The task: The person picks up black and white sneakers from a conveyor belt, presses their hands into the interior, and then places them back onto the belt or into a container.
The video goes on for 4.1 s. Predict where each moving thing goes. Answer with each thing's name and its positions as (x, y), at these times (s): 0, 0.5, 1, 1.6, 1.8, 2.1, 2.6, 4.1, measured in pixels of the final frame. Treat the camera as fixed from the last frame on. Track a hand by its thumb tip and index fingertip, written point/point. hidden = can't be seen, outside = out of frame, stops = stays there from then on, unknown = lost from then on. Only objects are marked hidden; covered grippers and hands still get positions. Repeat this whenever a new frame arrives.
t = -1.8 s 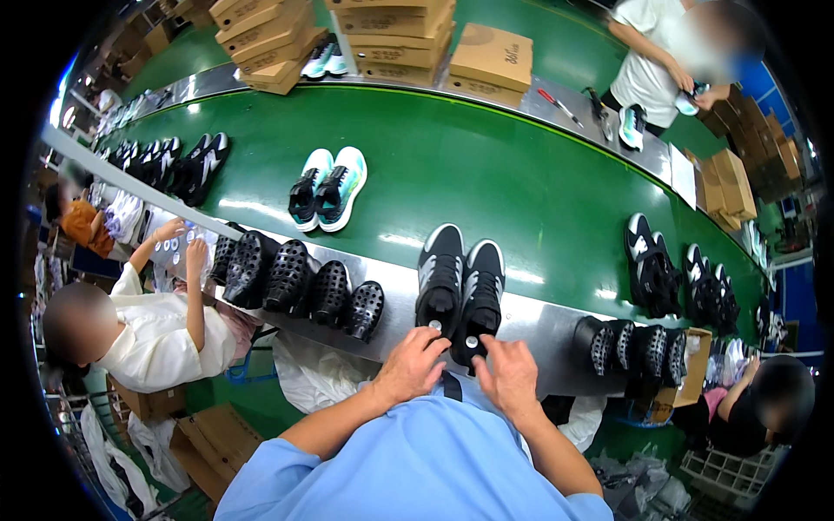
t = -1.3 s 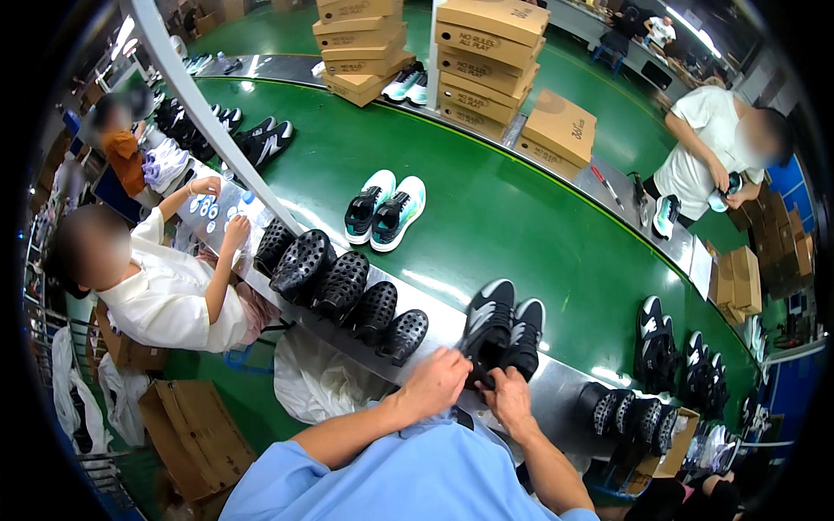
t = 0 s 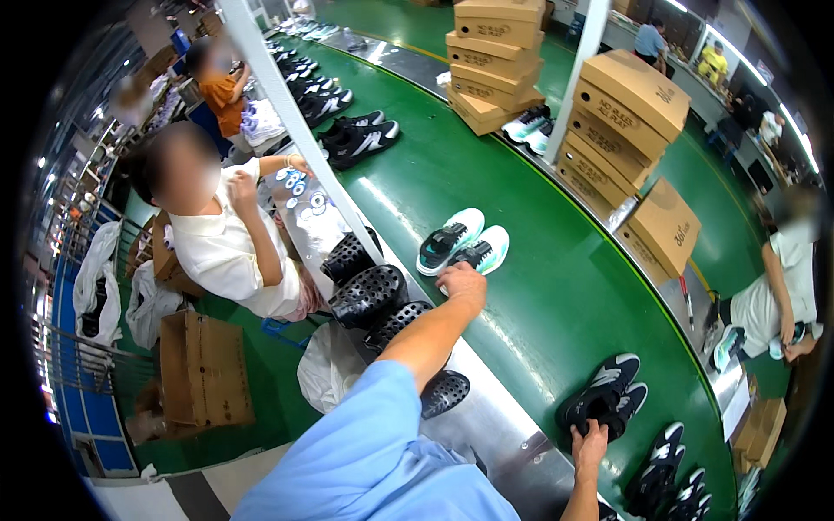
black and white sneaker: (597, 391) (597, 385) (623, 360) stops
black and white sneaker: (618, 412) (620, 407) (635, 385) stops
teal and white sneaker: (450, 241) (450, 241) (450, 241) (450, 241) (450, 241) (442, 233) (436, 232) (433, 202)
left hand: (470, 286)/(464, 281) (317, 262)/(296, 235) (310, 317)/(303, 303) (402, 431)/(405, 430) (405, 448)/(410, 443) (354, 427)/(359, 426) (363, 416)/(370, 418) (363, 414)/(370, 414)
right hand: (575, 432)/(592, 420) (558, 425)/(580, 396) (311, 451)/(300, 378) (439, 312)/(448, 284) (455, 268)/(461, 245) (463, 233)/(452, 213) (437, 227)/(431, 208) (437, 192)/(434, 187)

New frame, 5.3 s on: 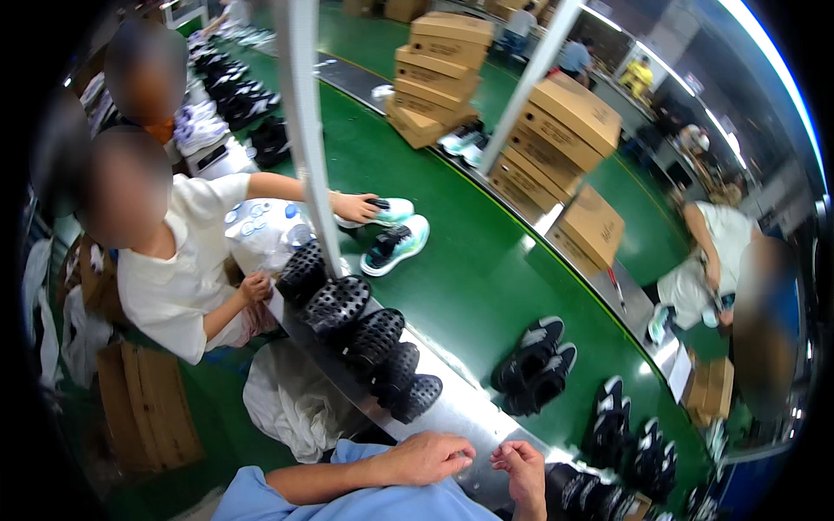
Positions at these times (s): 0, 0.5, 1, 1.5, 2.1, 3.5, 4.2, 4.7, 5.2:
black and white sneaker: (526, 352) (526, 352) (518, 348) (485, 306) (447, 272) (436, 274) stops
black and white sneaker: (542, 379) (542, 379) (541, 372) (514, 324) (471, 301) (460, 295) stops
black and white sneaker with strap: (606, 419) (606, 419) (606, 419) (606, 419) (606, 419) (556, 387) (478, 419) stops
black and white sneaker with strap: (620, 431) (620, 431) (620, 431) (620, 431) (620, 431) (584, 394) (510, 429) (507, 442) (503, 438)
left hand: (467, 464)/(469, 455) (497, 412)/(509, 404) (504, 396)/(522, 385) (486, 346)/(482, 346) (414, 328)/(425, 307) (486, 453)/(489, 435) (471, 453)/(474, 426) (367, 418)/(347, 393) (437, 440)/(438, 423)
right hand: (506, 445)/(500, 447) (490, 489)/(487, 487) (505, 494)/(502, 492) (514, 477)/(510, 476) (576, 461)/(575, 463) (568, 419)/(576, 420) (478, 457)/(492, 463) (503, 468)/(506, 468) (495, 471)/(509, 470)

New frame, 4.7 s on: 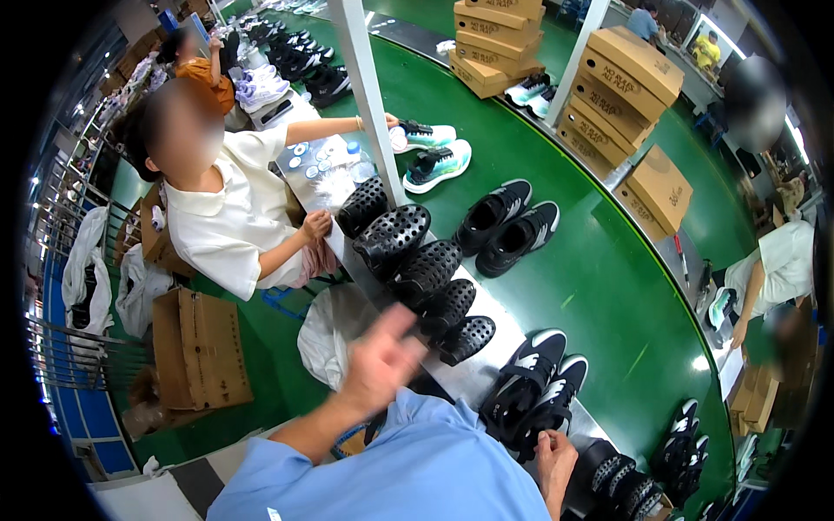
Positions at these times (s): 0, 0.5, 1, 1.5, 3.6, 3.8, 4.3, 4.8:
black and white sneaker with strap: (553, 405) (552, 402) (556, 399) (563, 401) (577, 397) (572, 396) (576, 395) (579, 398)
left hand: (413, 349)/(397, 321) (482, 386)/(486, 368) (522, 405)/(524, 401) (536, 423)/(540, 417) (560, 410)/(579, 398) (541, 409)/(571, 381) (560, 411)/(547, 403) (549, 407)/(555, 406)
right hand: (542, 433)/(546, 434) (534, 436)/(548, 438) (532, 423)/(547, 428) (527, 426)/(536, 424) (548, 428)/(566, 425) (543, 416)/(553, 421) (551, 410)/(553, 415) (548, 417)/(552, 420)

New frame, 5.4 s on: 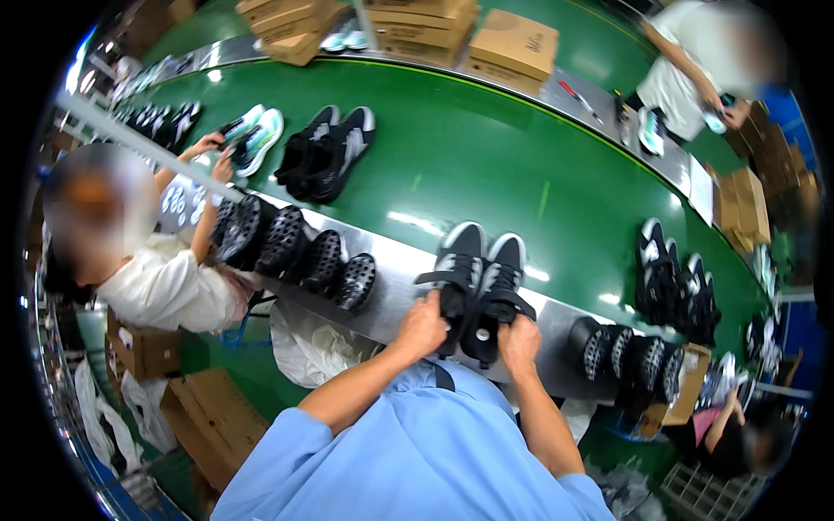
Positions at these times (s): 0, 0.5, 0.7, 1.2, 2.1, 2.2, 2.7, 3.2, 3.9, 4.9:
black and white sneaker with strap: (455, 283) (416, 279) (416, 279) (416, 279) (416, 279) (416, 279) (416, 279) (459, 274) stops
black perforated plastic shoe insert: (227, 224) (227, 224) (227, 224) (225, 214) (280, 276) (347, 261) (427, 340) (461, 364) (455, 310) hidden
left hand: (443, 321)/(433, 294) (224, 265)/(219, 263) (229, 242)/(212, 238) (232, 235)/(217, 229) (296, 334)/(259, 315) (344, 329)/(303, 304) (441, 277)/(446, 273) (442, 314)/(446, 300) (454, 289)/(453, 283) (451, 301)/(446, 293)
right hand: (502, 319)/(513, 325) (499, 344)/(507, 354) (477, 340)/(486, 349) (257, 347)/(247, 287) (341, 288)/(374, 256) (376, 297)/(398, 283) (430, 357)/(452, 313) (470, 379)/(501, 383) (453, 322)/(468, 300) (444, 306)/(451, 312)

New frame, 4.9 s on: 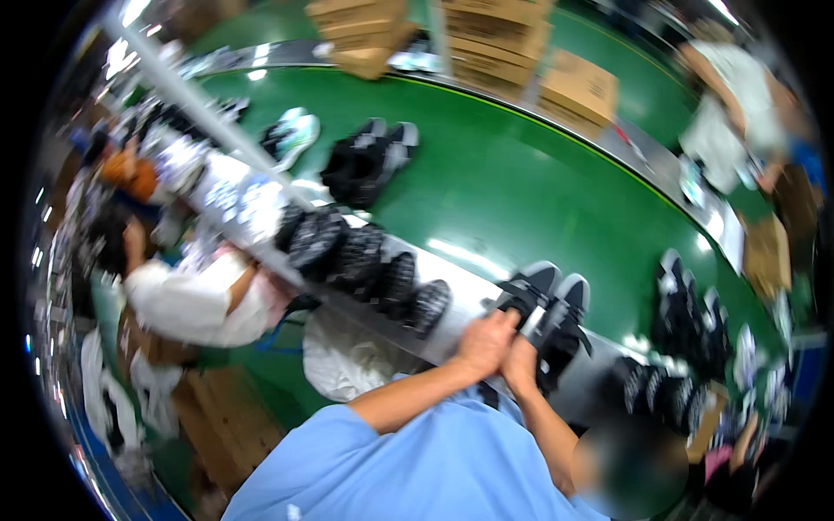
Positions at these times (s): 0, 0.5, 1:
left hand: (513, 333)/(509, 324) (514, 339)/(506, 336) (490, 359)/(490, 344)
right hand: (500, 337)/(505, 342) (507, 337)/(513, 347) (521, 363)/(529, 373)

